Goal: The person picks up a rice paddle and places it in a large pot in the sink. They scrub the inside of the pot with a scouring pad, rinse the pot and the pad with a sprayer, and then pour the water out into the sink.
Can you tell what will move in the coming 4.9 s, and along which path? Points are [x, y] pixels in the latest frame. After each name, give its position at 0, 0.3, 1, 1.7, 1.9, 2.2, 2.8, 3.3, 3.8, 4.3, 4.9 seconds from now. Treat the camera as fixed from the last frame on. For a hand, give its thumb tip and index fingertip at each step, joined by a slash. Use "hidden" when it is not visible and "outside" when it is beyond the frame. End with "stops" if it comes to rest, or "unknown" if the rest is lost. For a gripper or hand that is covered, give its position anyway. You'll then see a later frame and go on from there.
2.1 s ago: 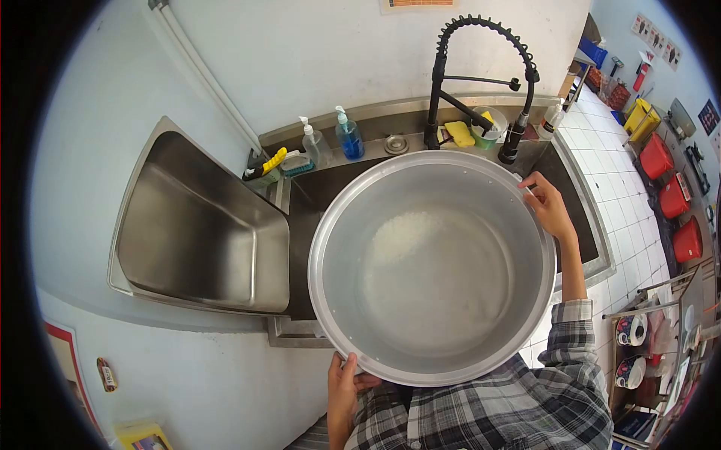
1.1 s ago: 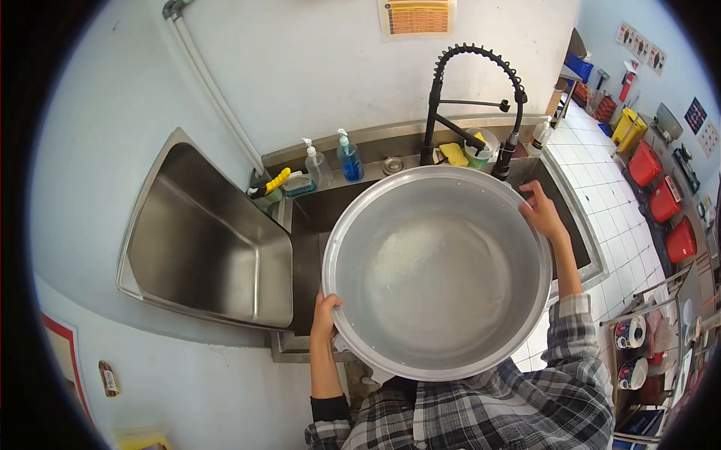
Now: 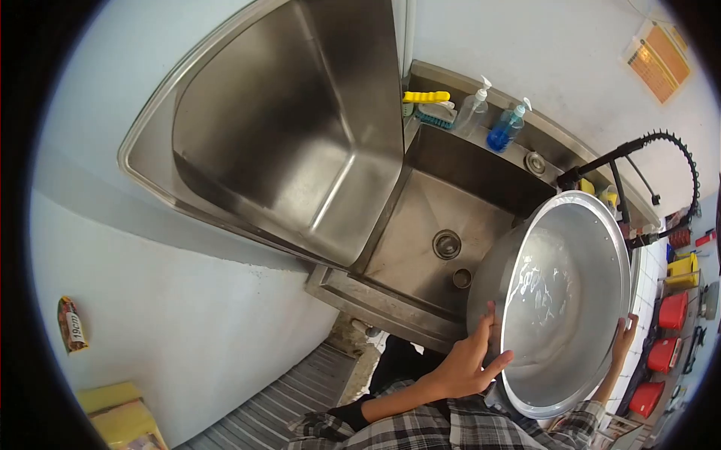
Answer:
large aluminum pot: [552, 304] [557, 296] [550, 307] [549, 311] [548, 313] [548, 312] [549, 307] [544, 298] [567, 299] [591, 306] [615, 330]
round metal sink stopper: [447, 244] [447, 244] [447, 244] [385, 250] [385, 257] stops
metal drain strainer basket: [462, 278] [462, 278] [462, 278] [462, 278] [462, 278] [463, 277] [446, 241] hidden hidden hidden [453, 245]
left hand: [508, 350]/[490, 306] [513, 336]/[501, 301] [454, 257]/[456, 251] [398, 250]/[398, 241] [406, 259]/[405, 248] [454, 273]/[468, 265] [446, 249]/[448, 232] [506, 204]/[510, 200] [509, 241]/[524, 212] [533, 252]/[546, 217] [549, 271]/[560, 248]
right hand: [623, 316]/[628, 312] [624, 309]/[628, 304] [624, 312]/[629, 307] [625, 307]/[628, 303] [625, 309]/[627, 306] [625, 309]/[628, 306] [625, 309]/[627, 305] [626, 305]/[632, 300] [618, 321]/[621, 321] [635, 321]/[638, 319] [665, 355]/[671, 349]

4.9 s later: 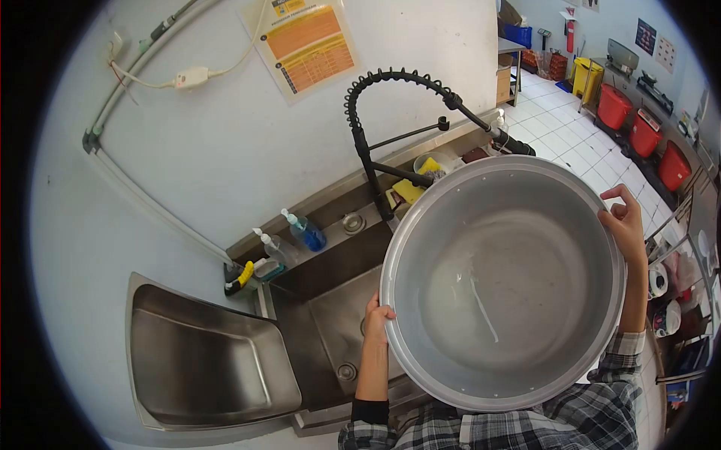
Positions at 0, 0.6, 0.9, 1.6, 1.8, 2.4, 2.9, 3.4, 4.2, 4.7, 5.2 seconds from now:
large aluminum pot: [502, 283] [489, 276] [484, 270] [436, 290] [429, 295] [425, 304] [412, 311] [399, 316] [383, 322] [370, 328] [371, 324]
left hand: [391, 312]/[393, 280] [397, 306]/[398, 280] [405, 306]/[406, 282] [395, 298]/[403, 283] [381, 307]/[389, 298] [382, 322]/[390, 314] [390, 315]/[394, 314] [386, 311]/[389, 312] [385, 306]/[392, 294] [392, 298]/[401, 290] [396, 299]/[402, 293]
right hand: [605, 211]/[606, 197] [588, 193]/[587, 171] [575, 192]/[572, 169] [518, 208]/[509, 183] [508, 213]/[498, 189] [497, 222]/[484, 201] [476, 233]/[466, 212] [457, 248]/[448, 229] [429, 259]/[419, 240] [409, 278]/[399, 259] [414, 273]/[404, 255]

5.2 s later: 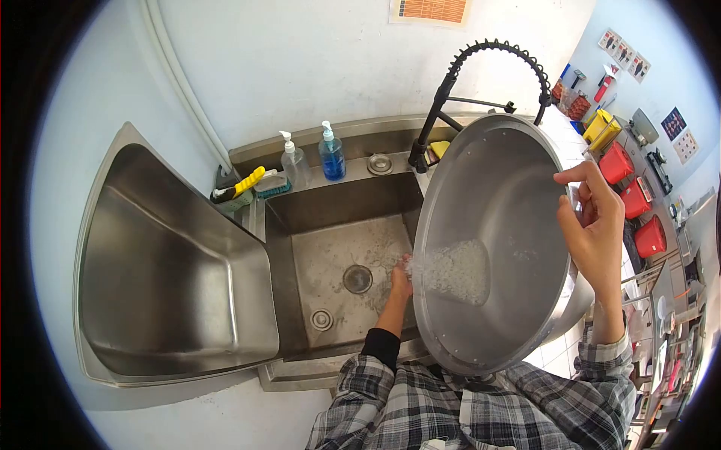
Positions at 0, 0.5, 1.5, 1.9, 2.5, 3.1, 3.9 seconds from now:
large aluminum pot: [498, 244] [498, 244] [490, 236] [490, 234] [489, 236] [497, 226] [486, 217]
left hand: [402, 254]/[410, 249] [400, 257]/[404, 253] [389, 281]/[388, 288] [373, 279]/[371, 286] [459, 258]/[454, 253] [474, 296]/[477, 241] [507, 283]/[506, 260]
right hand: [571, 198]/[569, 181] [576, 203]/[573, 186] [577, 209]/[571, 187] [580, 208]/[574, 188] [571, 212]/[565, 190] [568, 212]/[563, 191] [539, 213]/[535, 192]

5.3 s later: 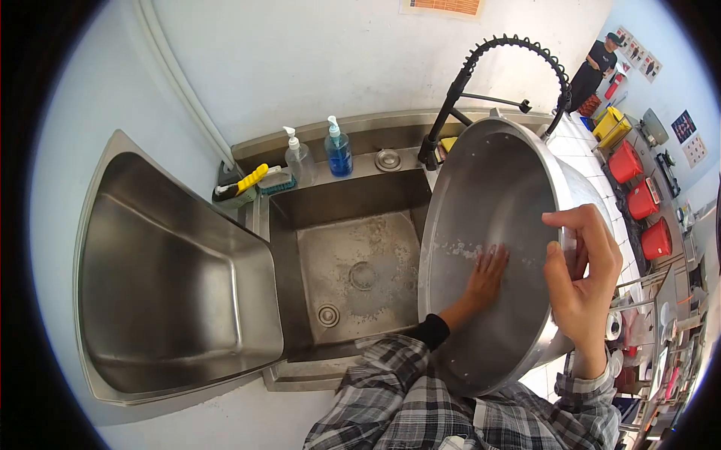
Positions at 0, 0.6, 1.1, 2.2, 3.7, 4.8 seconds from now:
large aluminum pot: [505, 254] [516, 252] [519, 255] [513, 240] [583, 253] [552, 278]
black faucet sprayer: [548, 134] [548, 134] [548, 134] [548, 134] [594, 136] [490, 138]
left hand: [496, 273]/[501, 245] [386, 265]/[371, 256] [428, 284]/[410, 258] [385, 241]/[376, 236] [571, 75]/[562, 93] [450, 85]/[444, 98]
right hand: [561, 245]/[560, 222] [559, 258]/[560, 234] [560, 261]/[561, 237] [555, 285]/[559, 259] [563, 293]/[567, 269] [565, 325]/[561, 307]

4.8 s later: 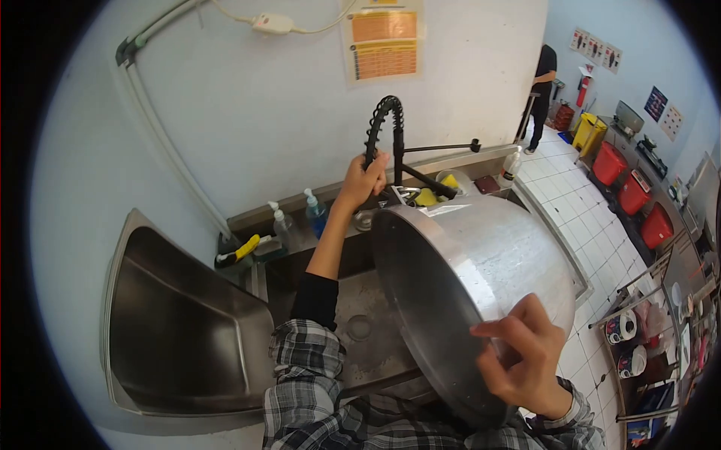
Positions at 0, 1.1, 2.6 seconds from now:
large aluminum pot: [471, 301] [401, 310] [399, 301]
black faucet sprayer: [382, 202] [350, 241] [400, 246]
left hand: [387, 151]/[385, 163] [368, 239]/[355, 225] [422, 248]/[406, 241]
right hand: [496, 341]/[482, 325] [468, 306]/[453, 277] [445, 311]/[466, 282]

